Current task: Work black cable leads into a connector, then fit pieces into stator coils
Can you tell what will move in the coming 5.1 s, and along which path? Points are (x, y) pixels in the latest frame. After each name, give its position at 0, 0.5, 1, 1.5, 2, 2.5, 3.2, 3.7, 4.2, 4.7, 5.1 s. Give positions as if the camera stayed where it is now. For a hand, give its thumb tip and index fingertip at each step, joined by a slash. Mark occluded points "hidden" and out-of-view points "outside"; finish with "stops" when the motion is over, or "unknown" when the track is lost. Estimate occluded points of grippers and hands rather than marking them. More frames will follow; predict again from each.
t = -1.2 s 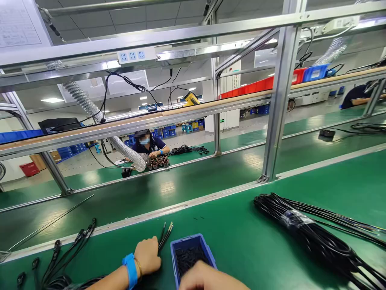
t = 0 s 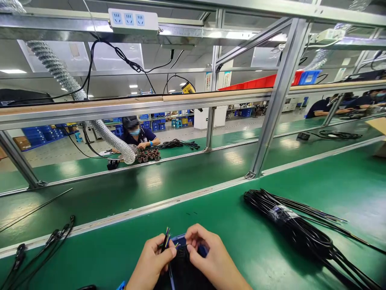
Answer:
left hand: (179, 246)/(172, 253) (180, 254)/(175, 258) (181, 249)/(175, 257) (181, 248)/(175, 258) (181, 249)/(176, 259) (177, 253)/(174, 250) (180, 258)/(177, 255) (177, 249)/(173, 259) (177, 252)/(176, 258) (178, 252)/(176, 259) (179, 250)/(174, 263)
right hand: (189, 246)/(185, 243) (193, 255)/(186, 252) (188, 244)/(186, 241) (184, 242)/(188, 247) (183, 240)/(187, 245) (180, 252)/(173, 248) (184, 269)/(178, 268) (184, 237)/(183, 245) (181, 241)/(181, 244) (178, 243)/(177, 249) (184, 237)/(183, 238)

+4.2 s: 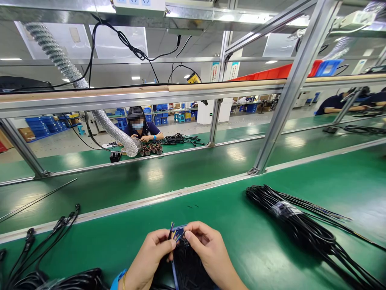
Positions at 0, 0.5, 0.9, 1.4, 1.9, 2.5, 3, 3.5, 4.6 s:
black cable leads with stripped ends: (171, 237) (171, 237) (172, 237) (173, 238) (173, 238) (167, 236) (161, 233) (170, 236) (172, 240)
left hand: (179, 242)/(178, 247) (181, 242)/(178, 248) (181, 240)/(176, 251) (182, 242)/(178, 251) (182, 242)/(178, 251) (183, 245)/(173, 245) (180, 244)/(164, 243) (179, 241)/(178, 242) (180, 244)/(176, 248)
right hand: (184, 231)/(183, 234) (180, 233)/(179, 239) (187, 228)/(185, 229) (183, 231)/(181, 234) (184, 230)/(180, 238) (182, 235)/(180, 239) (182, 242)/(182, 239) (188, 245)/(185, 250) (186, 234)/(186, 245)

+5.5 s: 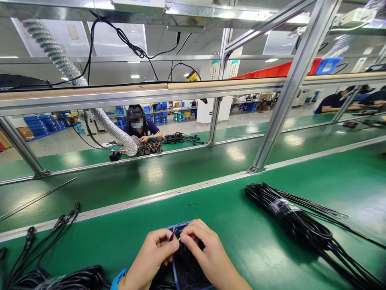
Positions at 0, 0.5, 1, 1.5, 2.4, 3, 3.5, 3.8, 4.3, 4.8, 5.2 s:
left hand: (183, 239)/(176, 246) (185, 245)/(177, 252) (186, 245)/(178, 252) (174, 247)/(174, 239) (184, 240)/(182, 243) (181, 235)/(179, 240) (183, 240)/(177, 245) stops
right hand: (183, 233)/(182, 243) (185, 233)/(181, 232) (183, 236)/(183, 240) (182, 238)/(179, 241) (191, 254)/(186, 248) (195, 226)/(193, 231) (191, 235)/(189, 242) (191, 235)/(189, 242) (188, 230)/(184, 232) (185, 233)/(181, 236) (185, 232)/(182, 235)

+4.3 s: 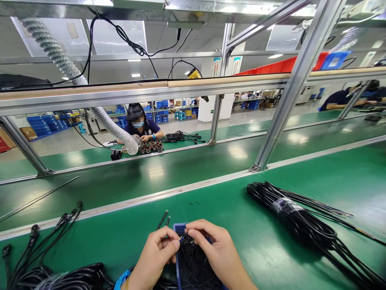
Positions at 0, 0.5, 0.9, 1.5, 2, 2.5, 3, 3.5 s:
left hand: (183, 239)/(179, 244) (182, 240)/(179, 245) (183, 238)/(179, 245) (178, 231)/(176, 240) (179, 241)/(177, 242) (180, 247)/(179, 249) (180, 246)/(179, 237) (178, 242)/(173, 237)
right hand: (188, 229)/(184, 231) (186, 232)/(182, 235) (186, 231)/(183, 234) (187, 250)/(192, 255) (192, 244)/(190, 250) (188, 235)/(188, 243) (190, 245)/(183, 243) (188, 234)/(182, 224)

